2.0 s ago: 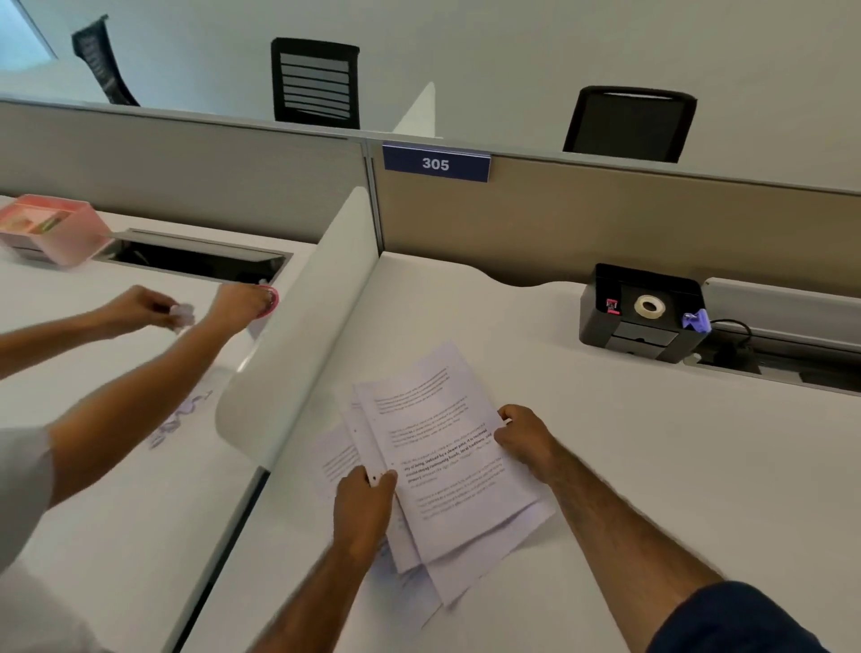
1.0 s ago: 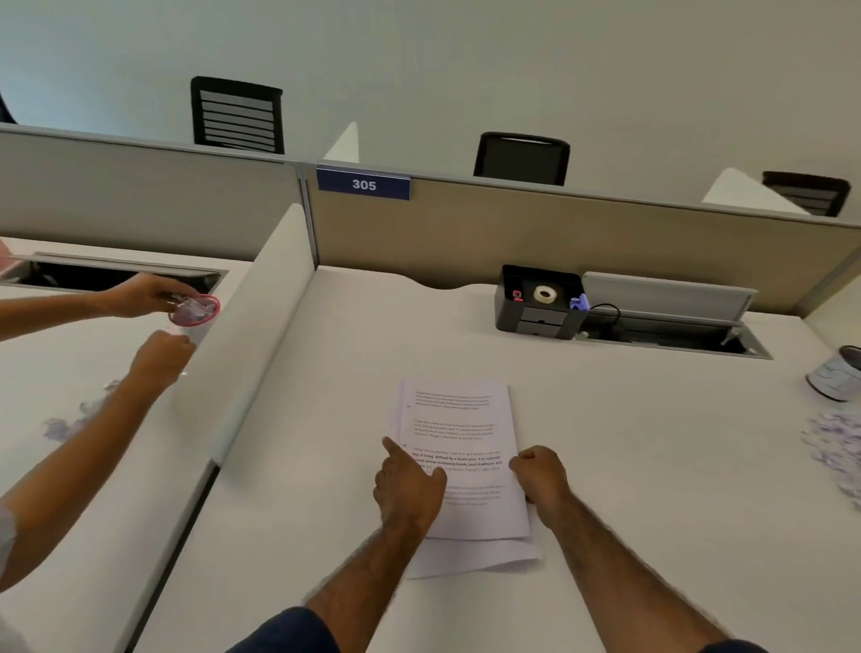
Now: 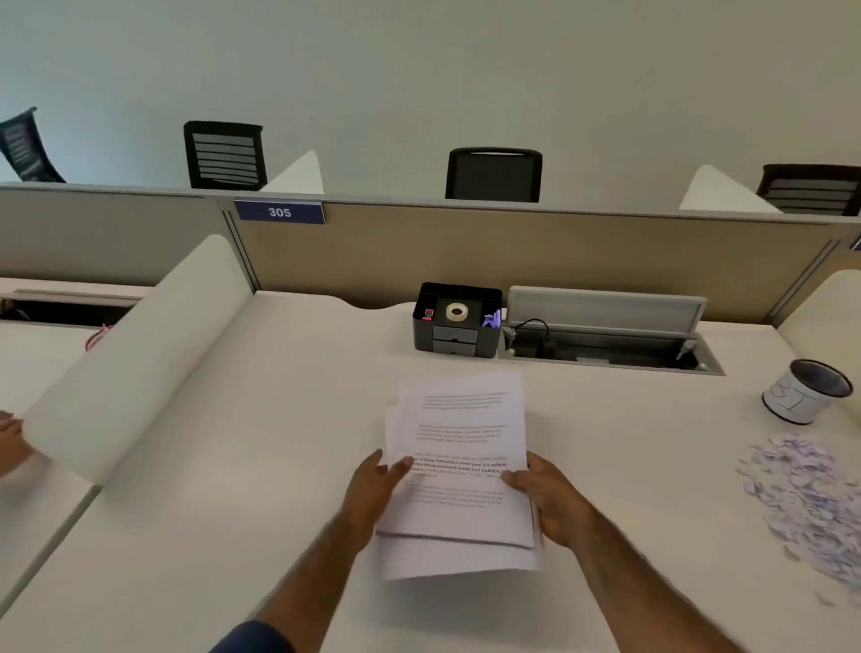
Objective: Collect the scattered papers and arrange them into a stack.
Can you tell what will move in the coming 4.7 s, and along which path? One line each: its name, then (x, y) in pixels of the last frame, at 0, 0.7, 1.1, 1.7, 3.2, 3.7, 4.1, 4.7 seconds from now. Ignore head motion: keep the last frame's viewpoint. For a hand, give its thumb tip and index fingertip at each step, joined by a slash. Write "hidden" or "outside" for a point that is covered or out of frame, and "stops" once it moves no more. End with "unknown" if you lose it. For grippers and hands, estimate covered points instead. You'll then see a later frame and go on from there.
stack of printed papers: (460, 469) (458, 382) (457, 422) (456, 422) (459, 430) (463, 429) (458, 427) (428, 365)
left hand: (419, 458)/(396, 455) (415, 388)/(424, 377) (423, 397)/(422, 384) (392, 355)/(414, 347) (428, 410)/(428, 398) (427, 419)/(430, 406) (421, 404)/(424, 389) (370, 352)/(372, 334)
right hand: (501, 481)/(493, 463) (494, 407)/(493, 389) (498, 413)/(509, 387) (503, 399)/(516, 368) (507, 422)/(493, 409) (506, 435)/(495, 414) (508, 432)/(498, 407) (514, 434)/(510, 406)

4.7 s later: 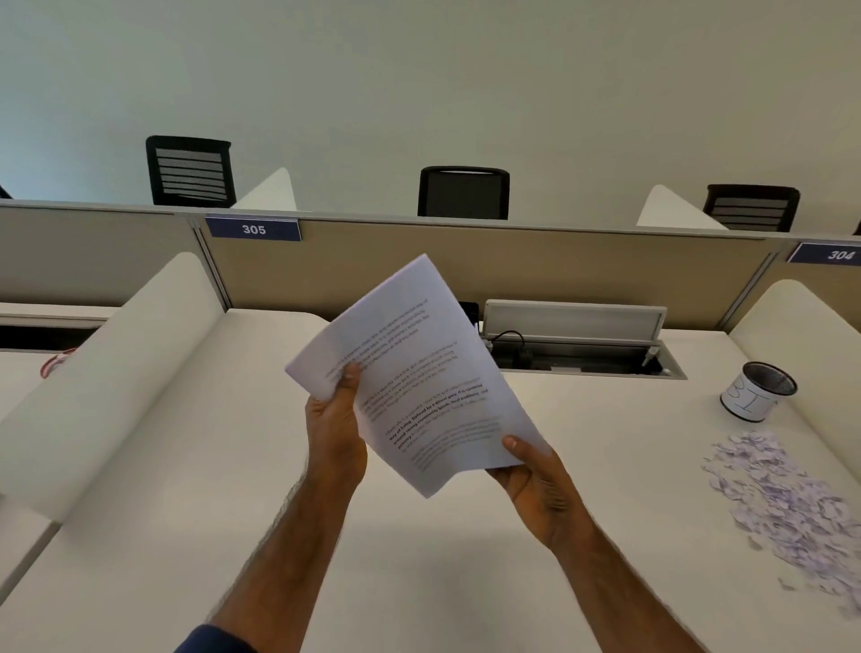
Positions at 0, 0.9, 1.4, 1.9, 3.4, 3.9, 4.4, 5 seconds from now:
stack of printed papers: (414, 380) (455, 444) (459, 456) (451, 462) (461, 457) (460, 462) (460, 458) (441, 431)
left hand: (357, 368)/(359, 350) (393, 441)/(387, 421) (392, 456)/(391, 450) (384, 462)/(389, 451) (395, 466)/(392, 453) (396, 464)/(395, 455) (386, 441)/(388, 458) (372, 381)/(346, 354)
right hand: (500, 444)/(494, 417) (515, 453)/(522, 428) (525, 466)/(532, 446) (526, 466)/(518, 447) (533, 464)/(529, 443) (531, 460)/(530, 436) (537, 450)/(561, 406) (494, 422)/(488, 408)

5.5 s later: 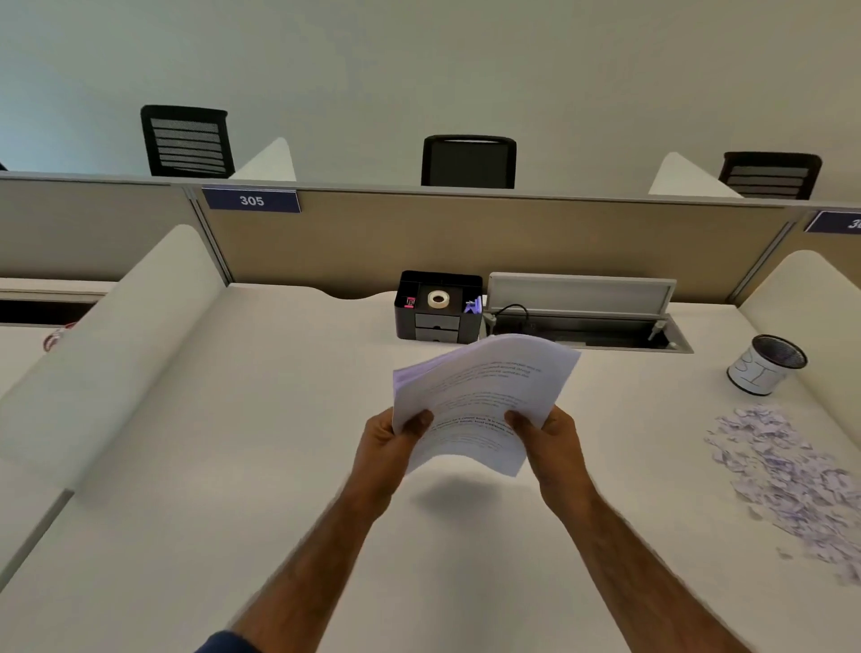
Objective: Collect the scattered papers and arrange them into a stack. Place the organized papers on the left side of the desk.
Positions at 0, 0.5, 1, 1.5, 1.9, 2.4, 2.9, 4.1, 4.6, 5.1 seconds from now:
stack of printed papers: (474, 404) (474, 420) (476, 430) (444, 424) (327, 398) (270, 362) (269, 343) (259, 336) (262, 321) (262, 321)
left hand: (427, 412)/(440, 405) (439, 417)/(441, 406) (442, 424)/(443, 411) (404, 414)/(407, 412) (258, 383)/(270, 386) (198, 353)/(204, 360) (201, 329)/(205, 334) (208, 333)/(189, 324) (222, 326)/(212, 309) (257, 333)/(240, 307)
right hand: (507, 411)/(503, 394) (518, 423)/(511, 401) (515, 440)/(510, 407) (484, 437)/(476, 420) (352, 401)/(344, 386) (282, 348)/(277, 344) (279, 325)/(280, 325) (270, 322)/(275, 325) (264, 330)/(285, 321) (270, 347)/(306, 316)

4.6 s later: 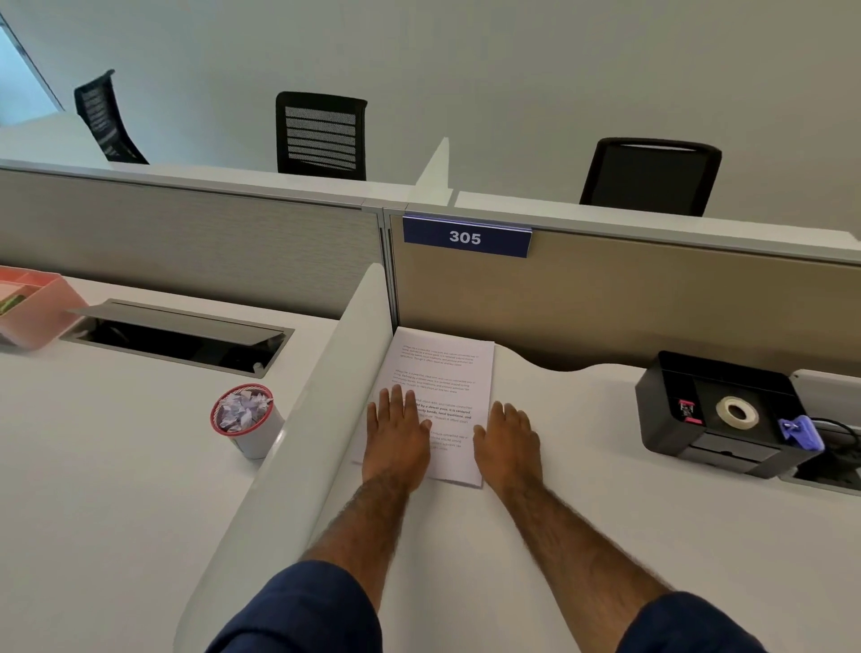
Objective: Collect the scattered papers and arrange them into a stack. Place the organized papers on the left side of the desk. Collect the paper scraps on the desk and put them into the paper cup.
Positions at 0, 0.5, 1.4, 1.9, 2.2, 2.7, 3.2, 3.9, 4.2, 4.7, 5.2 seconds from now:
left hand: (426, 416)/(406, 385) (510, 464)/(473, 409) outside outside outside outside outside outside outside outside outside
right hand: (475, 424)/(495, 408) (534, 493)/(566, 434) outside outside outside outside outside outside outside outside outside

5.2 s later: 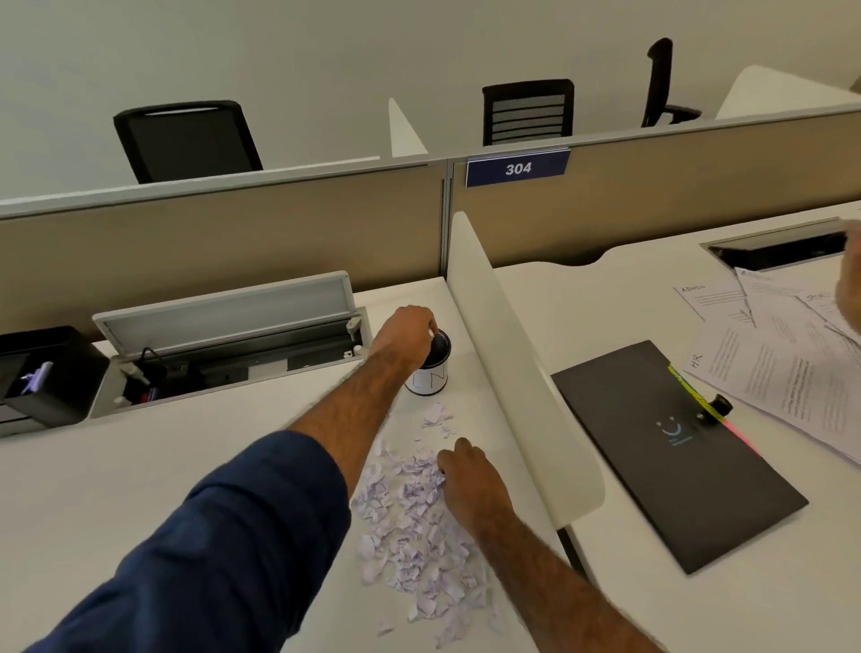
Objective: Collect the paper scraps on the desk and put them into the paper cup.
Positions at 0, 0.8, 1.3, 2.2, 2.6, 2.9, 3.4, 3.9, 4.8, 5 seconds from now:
pile of paper scraps: (420, 532) (420, 532) (420, 532) (424, 539) (427, 543) stops
left hand: (424, 338)/(431, 331) (353, 431)/(351, 422) (343, 451)/(342, 430) (398, 478)/(377, 439) (424, 529)/(381, 453) (413, 498)/(402, 461) (384, 456)/(387, 454) (423, 341)/(421, 335) (385, 378)/(377, 363) (336, 452)/(314, 427)
right hand: (447, 475)/(442, 465) (445, 445)/(438, 446) (419, 341)/(419, 335) (434, 451)/(417, 412) (416, 514)/(414, 441) (411, 493)/(405, 469) (435, 472)/(425, 477) (437, 472)/(428, 464) (436, 456)/(425, 458) (428, 415)/(422, 413)

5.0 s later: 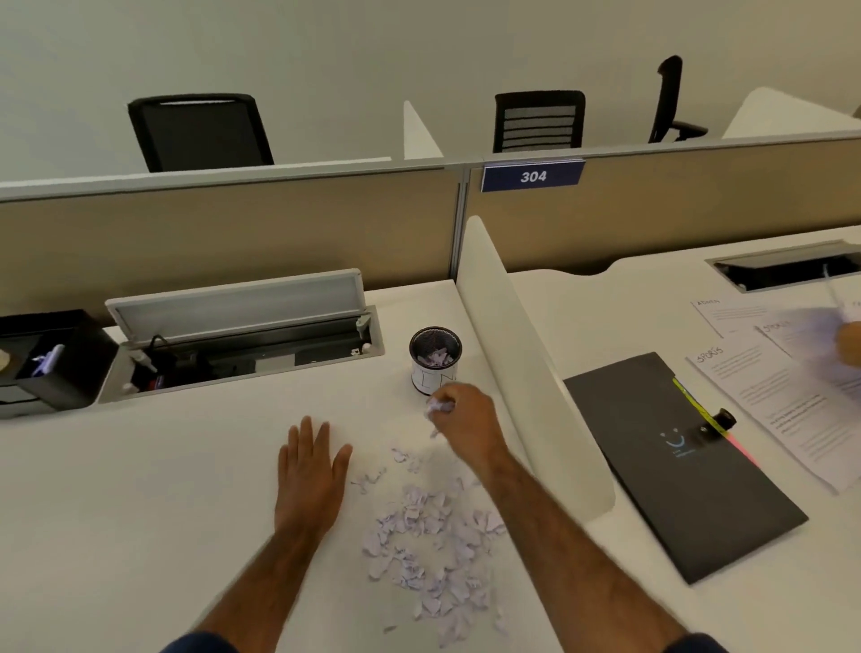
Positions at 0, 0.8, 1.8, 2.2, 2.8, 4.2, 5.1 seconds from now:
pile of paper scraps: (435, 549) (435, 549) (436, 548) (432, 538) (419, 526) (414, 521) (409, 517)
left hand: (345, 448)/(322, 422) (336, 457)/(313, 426) (405, 566)/(387, 504) outside/(504, 602) (405, 568)/(387, 505) (361, 507)/(355, 461) (363, 503)/(354, 461)
right hand: (439, 415)/(433, 413) (434, 337)/(430, 336) (488, 524)/(488, 501) (510, 516)/(507, 493) (426, 559)/(457, 499) (437, 465)/(427, 468) (429, 353)/(430, 342)

